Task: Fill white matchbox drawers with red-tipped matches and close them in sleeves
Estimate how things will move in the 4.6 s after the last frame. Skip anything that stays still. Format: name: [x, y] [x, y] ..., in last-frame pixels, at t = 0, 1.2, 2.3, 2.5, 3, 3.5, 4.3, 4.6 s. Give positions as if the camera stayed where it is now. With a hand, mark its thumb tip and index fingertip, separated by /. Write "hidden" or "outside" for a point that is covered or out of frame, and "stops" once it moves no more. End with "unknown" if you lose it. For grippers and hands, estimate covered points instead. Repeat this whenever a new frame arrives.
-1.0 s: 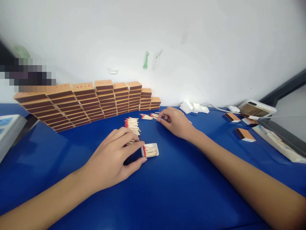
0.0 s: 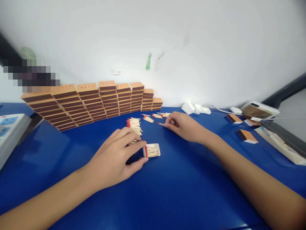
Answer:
white matchbox drawer: [152, 151] [148, 143] [149, 144] [149, 144] stops
red-tipped match: [162, 124] [155, 129] hidden hidden hidden hidden hidden hidden
red-tipped match: hidden hidden [146, 122] [147, 124] [147, 125] [151, 125] [148, 137] hidden
left hand: [145, 155]/[148, 146] [143, 148]/[143, 141] stops
right hand: [164, 123]/[167, 127] [161, 127]/[162, 131] [151, 123]/[152, 125] [154, 123]/[155, 126] [152, 126]/[153, 127] [156, 123]/[158, 127] [153, 133]/[154, 135] [151, 125]/[151, 126]

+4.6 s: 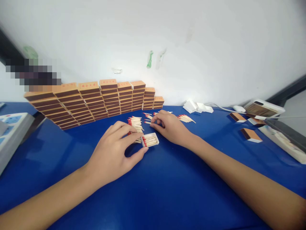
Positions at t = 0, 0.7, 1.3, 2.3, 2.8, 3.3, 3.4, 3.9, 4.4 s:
red-tipped match: [149, 123] [151, 124] [150, 136] hidden hidden hidden hidden hidden hidden
red-tipped match: hidden hidden hidden hidden hidden [149, 120] [149, 120] [151, 122] [149, 135]
right hand: [152, 124]/[153, 125] [156, 123]/[157, 126] [156, 133]/[158, 137] [157, 140]/[158, 143] [156, 121]/[157, 123] [156, 120]/[157, 122] [156, 120]/[156, 121] [157, 122]/[158, 124] [155, 135]/[155, 137]

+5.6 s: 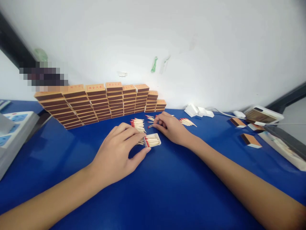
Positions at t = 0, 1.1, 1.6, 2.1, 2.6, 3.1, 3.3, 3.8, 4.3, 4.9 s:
red-tipped match: [152, 126] [153, 127] [155, 130] [158, 125] [151, 139] hidden hidden hidden hidden hidden
red-tipped match: hidden hidden hidden hidden hidden [150, 122] [150, 122] [151, 136] [152, 138] hidden
right hand: [154, 125]/[155, 125] [157, 125]/[157, 128] [158, 128]/[159, 130] [164, 124]/[163, 127] [156, 140]/[156, 143] [153, 121]/[152, 121] [155, 122]/[154, 124] [160, 134]/[160, 138] [155, 138]/[158, 141] [159, 137]/[159, 138]

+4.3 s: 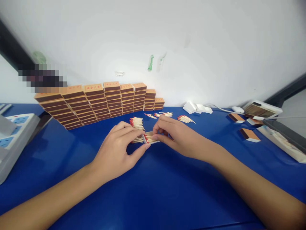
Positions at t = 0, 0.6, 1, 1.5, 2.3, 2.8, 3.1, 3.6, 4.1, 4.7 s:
red-tipped match: hidden hidden hidden [149, 119] [153, 121] [150, 133] hidden hidden hidden hidden
red-tipped match: hidden hidden hidden [150, 115] [150, 115] [150, 115] [150, 115] [149, 115] [148, 116] [149, 134]
right hand: [153, 135]/[156, 138] [157, 135]/[157, 135] [156, 118]/[156, 119] [153, 119]/[152, 120] [157, 120]/[158, 122] [155, 131]/[155, 134] [153, 132]/[156, 134] [155, 117]/[157, 119] [150, 115]/[151, 116] [155, 136]/[156, 138]

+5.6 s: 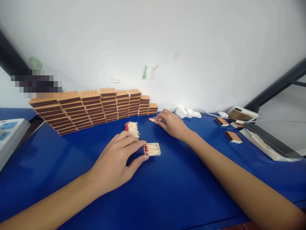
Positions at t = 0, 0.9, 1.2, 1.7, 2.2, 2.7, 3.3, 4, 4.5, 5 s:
white matchbox drawer: [152, 149] [146, 138] [145, 137] [146, 138] [146, 137] [140, 129] [142, 130] [142, 129] stops
orange matchbox sleeve: [145, 98] [145, 98] [145, 98] [145, 98] [145, 98] [144, 96] [159, 123] [159, 125] stops
red-tipped match: [153, 121] [153, 124] [144, 135] hidden hidden hidden hidden hidden hidden hidden
left hand: [146, 156]/[148, 144] [142, 145]/[141, 135] [141, 143]/[141, 135] [142, 144]/[142, 135] [142, 144]/[142, 134] [136, 136]/[135, 128] [137, 137]/[137, 126] stops
right hand: [157, 121]/[157, 122] [156, 124]/[156, 126] [150, 136]/[150, 139] [151, 135]/[153, 137] [149, 134]/[153, 136] [144, 96]/[152, 101] [162, 116]/[160, 125] [162, 119]/[163, 129] [162, 121]/[162, 131] [161, 123]/[162, 132]

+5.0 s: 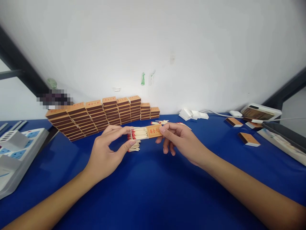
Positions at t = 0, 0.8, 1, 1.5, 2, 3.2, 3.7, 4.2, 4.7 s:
white matchbox drawer: [139, 134] [140, 135] [140, 142] [138, 141] [135, 141] hidden hidden hidden hidden
orange matchbox sleeve: [154, 131] [154, 133] [150, 141] [147, 156] [144, 140] [120, 98] stops
left hand: [134, 141]/[134, 129] [136, 142]/[135, 130] [142, 149]/[143, 135] [151, 171]/[148, 149] [139, 149]/[138, 135] [119, 127]/[120, 121] [107, 115]/[105, 116] [104, 113]/[103, 116] [104, 114]/[104, 116]
right hand: [158, 127]/[161, 136] [158, 126]/[157, 126] [159, 135]/[151, 124] [149, 150]/[135, 136] [145, 147]/[141, 134] [147, 113]/[145, 113] [166, 130]/[164, 133] [166, 133]/[162, 136] [166, 134]/[163, 137]

